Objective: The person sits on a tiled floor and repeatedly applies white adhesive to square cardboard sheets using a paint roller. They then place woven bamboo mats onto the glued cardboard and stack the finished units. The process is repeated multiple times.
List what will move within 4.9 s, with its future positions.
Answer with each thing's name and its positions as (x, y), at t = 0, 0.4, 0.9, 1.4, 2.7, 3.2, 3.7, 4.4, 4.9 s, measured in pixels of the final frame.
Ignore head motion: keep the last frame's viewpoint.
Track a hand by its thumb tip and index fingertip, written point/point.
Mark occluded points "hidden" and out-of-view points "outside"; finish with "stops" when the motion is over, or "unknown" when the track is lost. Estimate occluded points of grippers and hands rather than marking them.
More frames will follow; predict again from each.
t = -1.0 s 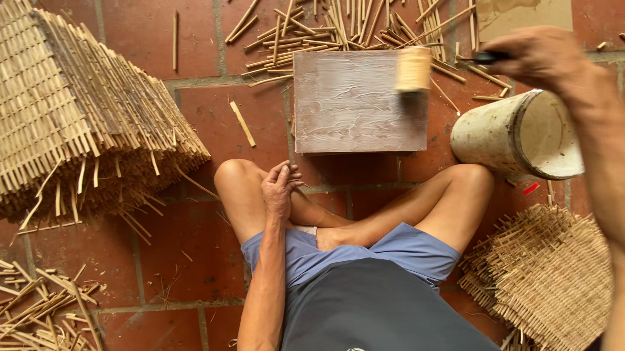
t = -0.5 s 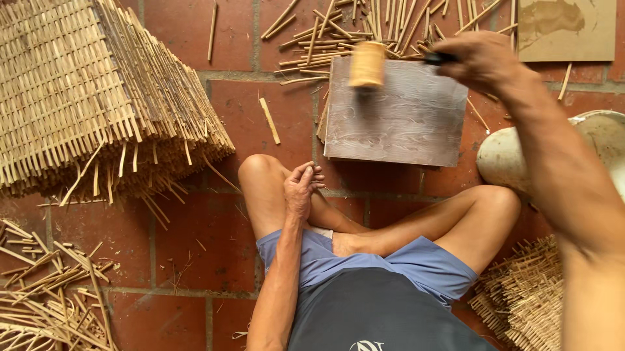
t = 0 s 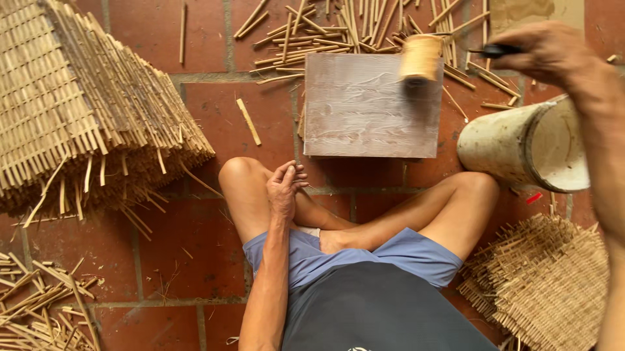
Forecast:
paint roller with black handle: (421, 59) (600, 104) (544, 198) (557, 197) stops
woven bamboo mat: (559, 290) (559, 290) (559, 290) (521, 299) (529, 310) (522, 307) (535, 316) outside (429, 201)
left hand: (291, 168)/(295, 162) (287, 174)/(290, 169) (264, 178)/(271, 180) (280, 189)/(285, 184) (489, 303)/(505, 283) (484, 286)/(488, 286) (524, 314)/(515, 294) outside (339, 211)/(343, 199)
right hand: (493, 67)/(490, 48) (597, 184)/(610, 159) (505, 247)/(531, 237) outside outside outside outside outside (533, 275)/(520, 259)

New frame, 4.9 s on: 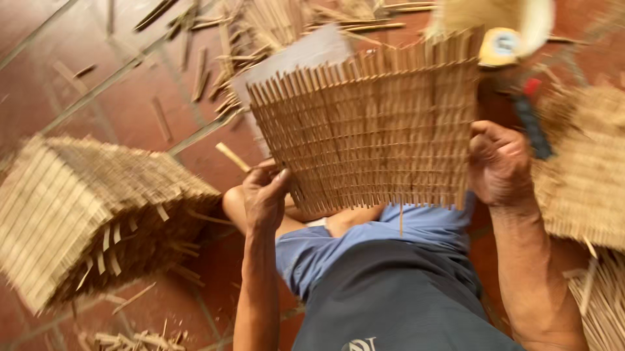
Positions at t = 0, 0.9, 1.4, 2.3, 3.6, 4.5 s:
woven bamboo mat: (371, 132) (295, 85) (300, 90) (299, 91) (299, 81) (317, 134)
left hand: (284, 173)/(285, 162) (241, 135)/(244, 134) (240, 133)/(241, 131) (250, 133)/(248, 131) (259, 124)/(259, 124) (268, 181)/(268, 177)
right hand: (477, 142)/(462, 135) (358, 86)/(362, 72) (368, 83)/(359, 80) (367, 82)/(360, 74) (374, 67)/(368, 62) (379, 146)/(386, 137)

